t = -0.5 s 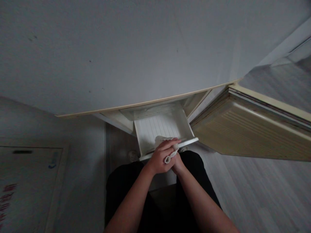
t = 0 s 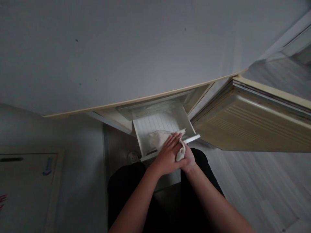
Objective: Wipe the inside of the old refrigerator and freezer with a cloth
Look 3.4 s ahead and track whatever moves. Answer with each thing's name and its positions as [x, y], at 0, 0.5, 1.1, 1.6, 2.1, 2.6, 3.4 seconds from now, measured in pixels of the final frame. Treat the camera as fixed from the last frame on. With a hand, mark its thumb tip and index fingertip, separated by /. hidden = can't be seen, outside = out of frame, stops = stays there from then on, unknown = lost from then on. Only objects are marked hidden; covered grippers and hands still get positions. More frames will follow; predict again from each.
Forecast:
white cloth: [166, 140] [163, 123] [147, 126] [165, 120] [147, 129] [166, 122] [150, 127]
left hand: [190, 164]/[189, 142] [170, 156]/[168, 149] [169, 160]/[166, 150] [168, 159]/[164, 148] [169, 154]/[168, 150] [162, 159]/[157, 154] [165, 162]/[160, 151]
right hand: [180, 139]/[176, 138] [162, 114]/[156, 117] [145, 137]/[141, 125] [165, 121]/[168, 112] [146, 139]/[145, 123] [164, 130]/[166, 114] [154, 145]/[145, 132]

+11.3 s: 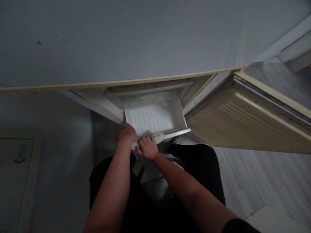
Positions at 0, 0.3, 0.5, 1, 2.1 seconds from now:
white cloth: [152, 139] [149, 139] [161, 137] [179, 128] [169, 146]
white plastic freezer drawer: [155, 121] [155, 120] [155, 120] [155, 121] [154, 107]
left hand: [134, 133]/[124, 124] [134, 132]/[126, 126] [132, 131]/[126, 127] [142, 131]/[130, 125] [155, 110]/[161, 105]
right hand: [135, 148]/[139, 144] [136, 150]/[134, 142] [162, 136]/[161, 130] [183, 131]/[191, 131] [176, 146]/[172, 145]

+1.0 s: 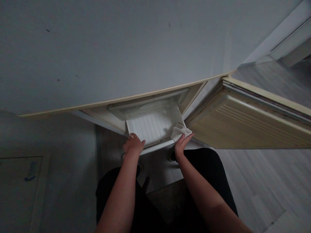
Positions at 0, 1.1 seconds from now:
white cloth: [180, 133] [171, 152]
white plastic freezer drawer: [155, 128] [154, 115]
left hand: [143, 140]/[132, 134] [155, 118]/[160, 112]
right hand: [184, 136]/[192, 135] [178, 151]/[174, 151]

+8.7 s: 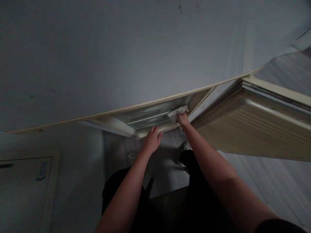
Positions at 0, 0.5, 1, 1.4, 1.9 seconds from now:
white cloth: [177, 114] [178, 134] [173, 133] [177, 136] [182, 131]
left hand: [161, 135]/[161, 130] [178, 141]/[180, 141] [181, 151]/[180, 152] [175, 148]/[175, 150] [181, 143]/[182, 140]
right hand: [177, 113]/[175, 112] [178, 140]/[175, 134] [169, 152]/[165, 146] [168, 144]/[169, 147] [184, 125]/[179, 129]

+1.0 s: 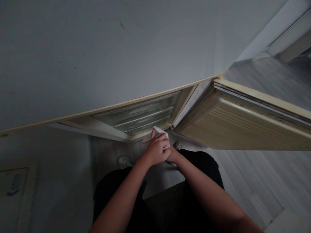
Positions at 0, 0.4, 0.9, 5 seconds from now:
white cloth: [160, 133] [164, 136] [167, 130] [150, 145]
white plastic freezer drawer: [147, 125] [147, 125] [147, 125] [153, 133]
left hand: [167, 149]/[166, 151] [162, 147]/[161, 149] [166, 141]/[167, 139] [144, 144]/[144, 147]
right hand: [157, 152]/[153, 147] [156, 144]/[157, 147] [169, 125]/[165, 129] [150, 134]/[149, 137]

